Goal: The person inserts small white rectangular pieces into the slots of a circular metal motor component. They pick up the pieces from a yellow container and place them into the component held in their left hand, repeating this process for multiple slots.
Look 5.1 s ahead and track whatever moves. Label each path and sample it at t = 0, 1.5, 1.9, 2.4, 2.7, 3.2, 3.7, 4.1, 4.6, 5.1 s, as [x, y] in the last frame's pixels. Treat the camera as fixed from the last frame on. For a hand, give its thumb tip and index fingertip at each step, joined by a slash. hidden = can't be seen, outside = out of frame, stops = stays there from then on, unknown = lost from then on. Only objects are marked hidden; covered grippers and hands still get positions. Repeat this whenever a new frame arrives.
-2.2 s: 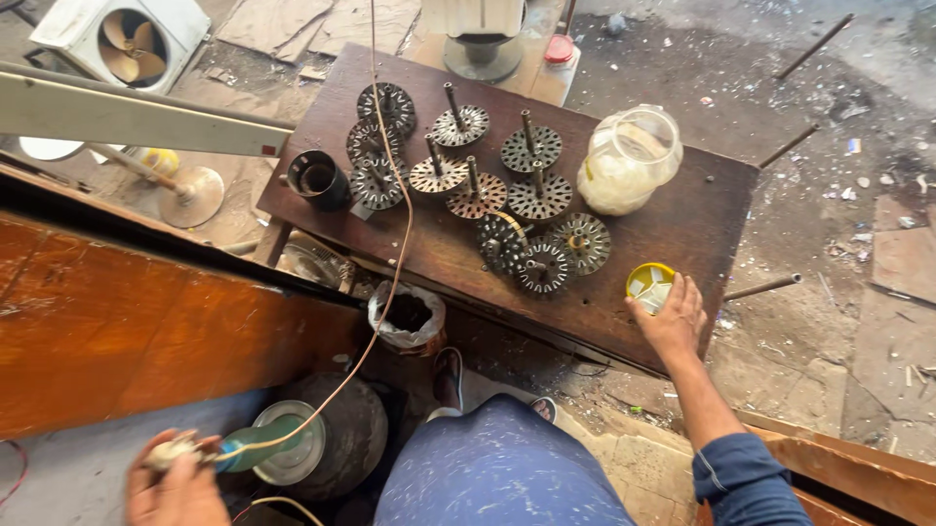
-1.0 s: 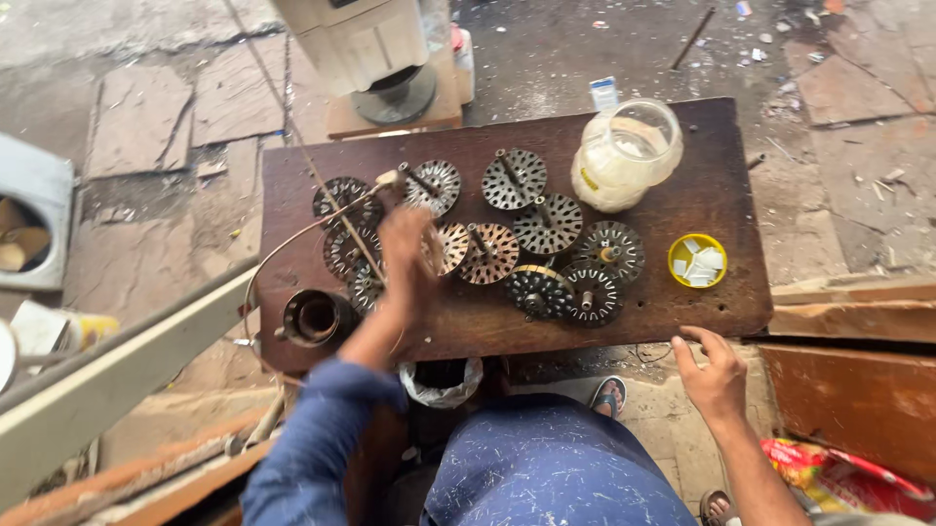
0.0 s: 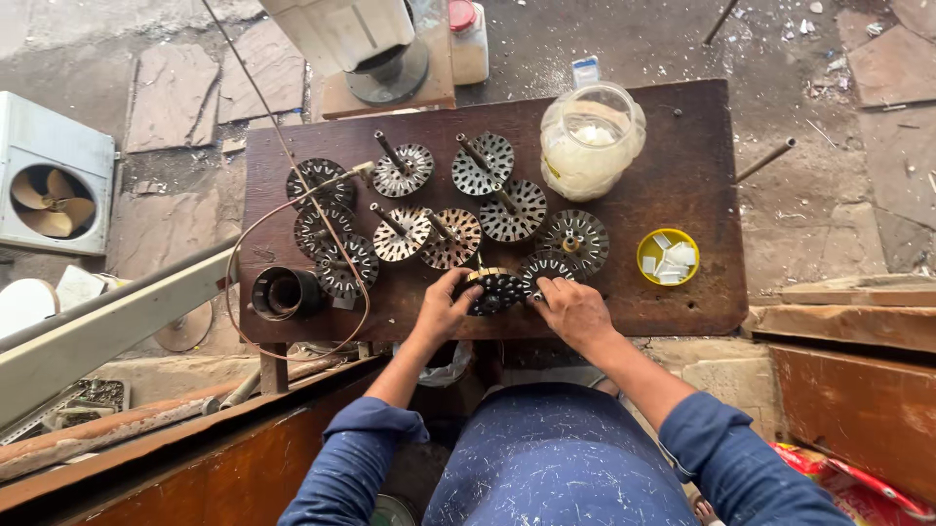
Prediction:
dark slotted stator with brass-colored rim: [490, 291] [488, 296] [488, 298] [553, 286] [567, 284] [564, 289] [565, 286] [574, 285] [573, 287] [578, 276]
black and silver slotted stator with shaft: [547, 281] [673, 137] stops
olive-gray slotted stator with brass hub: [572, 243] [693, 222] [683, 178] stops
small white rectangular piece: hidden hidden hidden hidden [656, 253] [577, 274] hidden hidden hidden hidden
small white rectangular piece: hidden hidden hidden hidden hidden hidden hidden hidden [674, 258] [596, 279]
left hand: [477, 287]/[473, 275] [474, 295]/[473, 284] [472, 296]/[471, 286] [542, 288]/[536, 279] [555, 277]/[558, 268] [557, 285]/[571, 272] [557, 279]/[568, 265] [571, 280]/[565, 266] [572, 277]/[566, 260] [591, 282]/[588, 274]
right hand: [533, 301]/[543, 289] [692, 204]/[715, 221] [684, 154]/[702, 154] [655, 246]/[668, 241] [652, 253]/[659, 245] [579, 289]/[582, 283] [573, 286]/[576, 278] [630, 275]/[637, 261] [657, 254]/[664, 244] [608, 281]/[600, 278]

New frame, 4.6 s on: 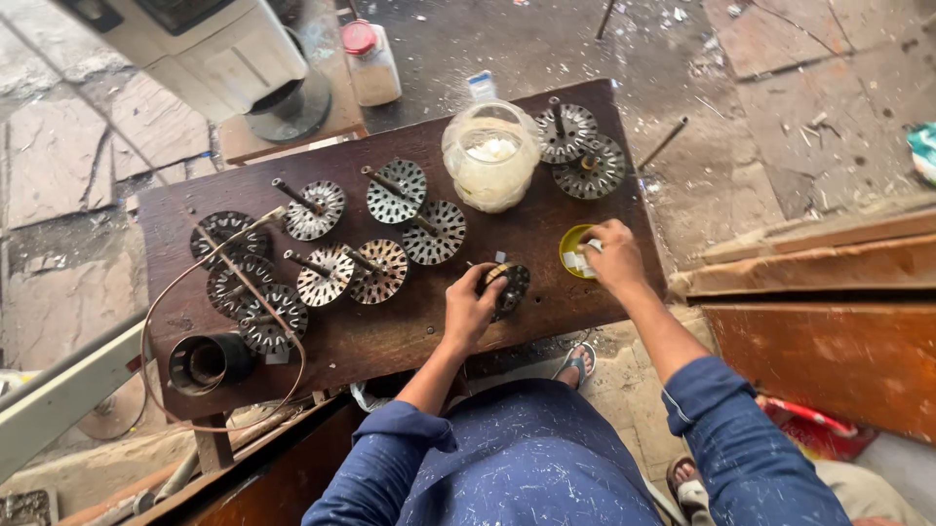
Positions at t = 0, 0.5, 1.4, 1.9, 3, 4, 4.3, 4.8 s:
small white rectangular piece: [594, 244] [525, 278] [503, 277] [501, 280] [511, 281] [501, 282] [500, 286] hidden
left hand: [503, 280]/[495, 265] [521, 282]/[517, 274] [491, 281]/[500, 269] stops
right hand: [578, 243]/[583, 232] [537, 278]/[529, 276] [505, 284]/[510, 284] [505, 287]/[506, 276] [511, 292]/[514, 282] [503, 291]/[503, 280] [502, 291]/[503, 280] [507, 282]/[511, 273]

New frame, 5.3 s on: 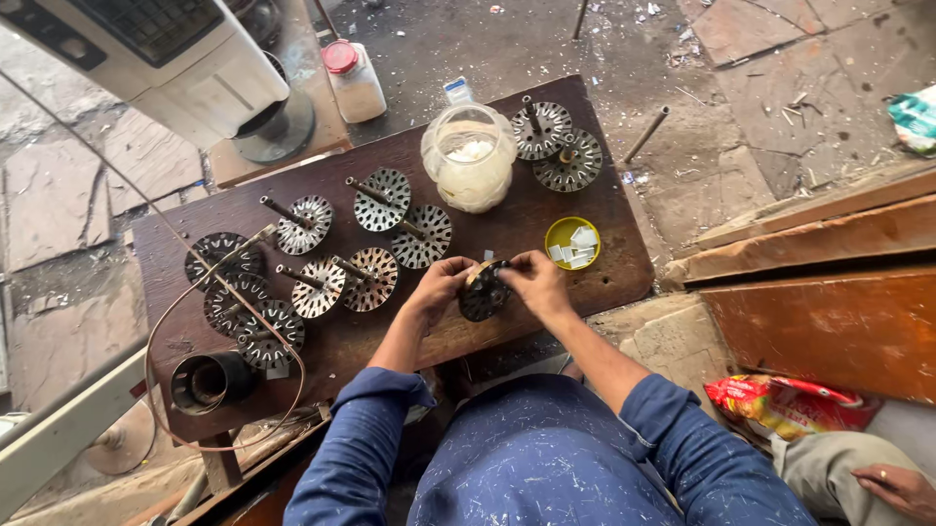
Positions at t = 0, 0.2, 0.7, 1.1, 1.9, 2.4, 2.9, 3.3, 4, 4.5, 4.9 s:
small white rectangular piece: hidden hidden hidden [562, 235] [493, 280] [495, 274] hidden hidden hidden hidden hidden
left hand: [476, 260]/[483, 264] [470, 252]/[475, 256] [477, 265]/[483, 265] [467, 247]/[468, 236] [476, 290]/[491, 272] [477, 289]/[492, 274] [477, 288]/[484, 267] [476, 289]/[481, 272] [485, 285]/[478, 270] [479, 289]/[475, 274] [477, 290]/[470, 275]
right hand: [503, 267]/[517, 259] [561, 250]/[564, 239] [560, 254]/[561, 239] [566, 232]/[573, 226] [499, 284]/[500, 277] [498, 283]/[501, 277] [500, 274]/[505, 274] [492, 285]/[495, 272] [558, 237]/[561, 227] [554, 248]/[563, 234] [548, 247]/[555, 235]

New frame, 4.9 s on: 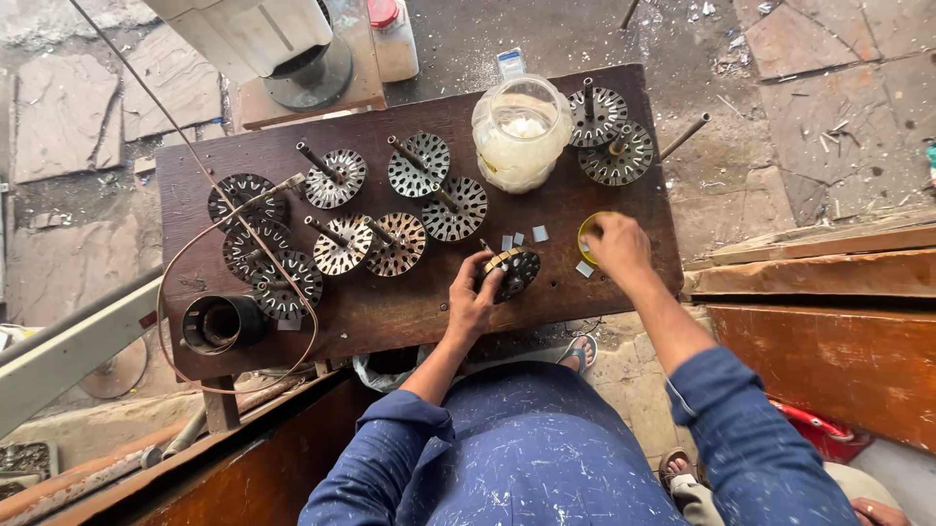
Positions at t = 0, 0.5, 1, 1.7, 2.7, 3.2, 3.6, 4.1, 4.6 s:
dark slotted stator with brass-colored rim: [509, 275] [517, 269] [511, 275] [506, 275] [516, 270] [524, 257] [519, 261] [513, 271] [517, 269]
small white rectangular piece: [584, 269] [575, 268] [524, 253] hidden hidden hidden hidden hidden hidden
small white rectangular piece: hidden hidden hidden hidden [606, 259] [545, 264] [541, 257] [547, 216] [547, 216]
left hand: [502, 271]/[496, 255] [504, 265]/[501, 249] [501, 266]/[516, 253] [496, 264]/[509, 250] [517, 263]/[505, 245] [543, 275]/[537, 262] [529, 275]/[523, 252] [501, 267]/[500, 251] [506, 263]/[504, 247]
right hand: [577, 238]/[586, 227] [571, 264]/[582, 256] [523, 268]/[527, 262] [514, 269]/[518, 267] [604, 267]/[609, 255] [557, 265]/[551, 253] [553, 247]/[546, 248] [599, 249]/[612, 237] [609, 252]/[609, 242]

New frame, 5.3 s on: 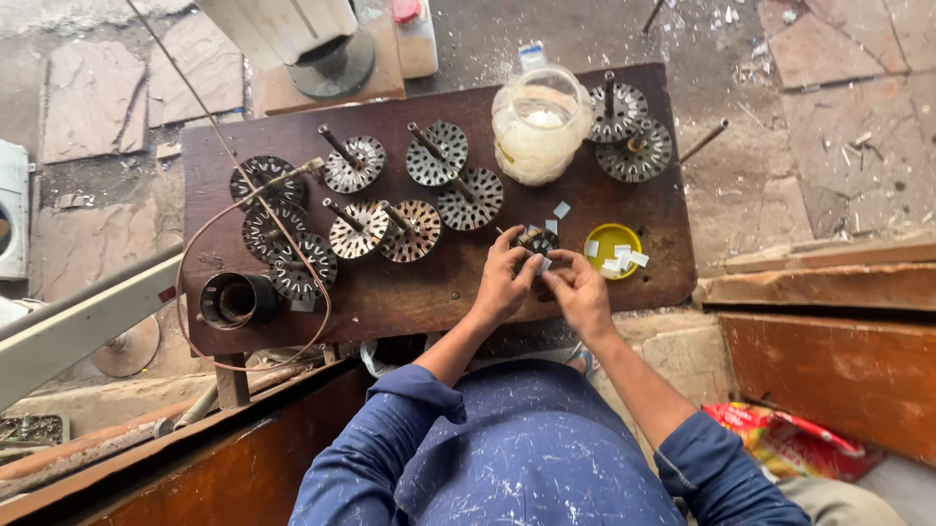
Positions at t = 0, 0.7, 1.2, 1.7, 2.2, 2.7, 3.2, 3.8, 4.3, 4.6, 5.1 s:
small white rectangular piece: [544, 263] [538, 244] hidden hidden hidden hidden hidden hidden hidden hidden hidden
small white rectangular piece: hidden hidden hidden hidden hidden hidden hidden [626, 259] [552, 254] [543, 260] hidden
left hand: [541, 261]/[536, 259] [520, 245]/[531, 239] [514, 250]/[522, 239] [524, 253]/[518, 244] [522, 245]/[518, 229] [516, 246]/[527, 228] [511, 249]/[523, 238] [530, 249]/[520, 238] [551, 263]/[547, 251] [540, 266]/[540, 254] [521, 246]/[529, 233]
right hand: [549, 276]/[554, 258] [541, 253]/[545, 248] [528, 257]/[530, 252] [623, 248]/[630, 235] [611, 246]/[616, 236] [534, 255]/[537, 251] [530, 258]/[534, 248] [624, 258]/[634, 245] [560, 258]/[555, 250] [553, 259]/[549, 255] [532, 258]/[533, 252]

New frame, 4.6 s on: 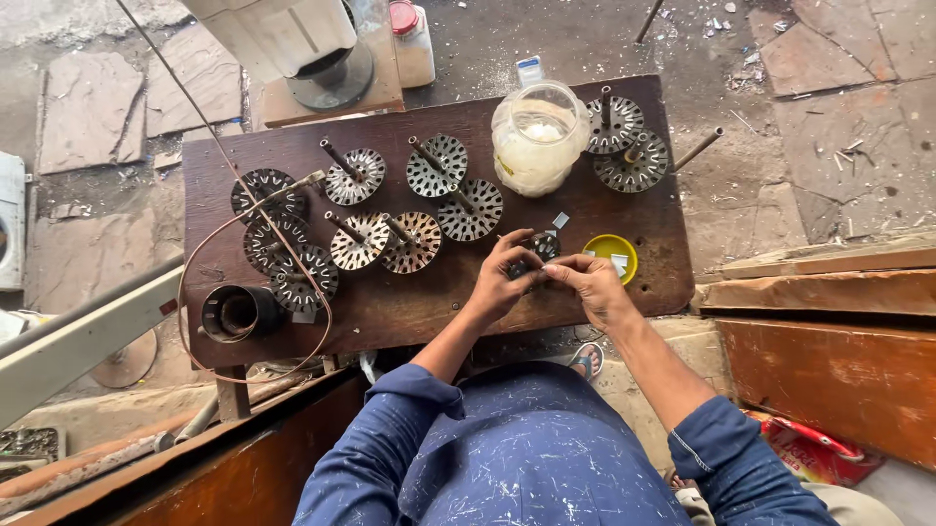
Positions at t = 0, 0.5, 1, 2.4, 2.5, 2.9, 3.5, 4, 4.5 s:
small white rectangular piece: hidden hidden hidden hidden hidden hidden hidden [605, 265] [565, 259]
left hand: [539, 275]/[539, 263] [520, 255]/[528, 242] [520, 255]/[520, 247] [518, 251]/[526, 237] [517, 252]/[525, 239] [514, 253]/[522, 240] [526, 256]/[520, 246] [527, 257]/[520, 244] [521, 252]/[520, 239]
right hand: [552, 267]/[548, 264] [531, 266]/[532, 261] [560, 257]/[563, 241] [532, 261]/[535, 257] [531, 259]/[534, 255] [526, 256]/[529, 253] [594, 260]/[602, 252] [598, 263]/[608, 251] [564, 270]/[570, 255]

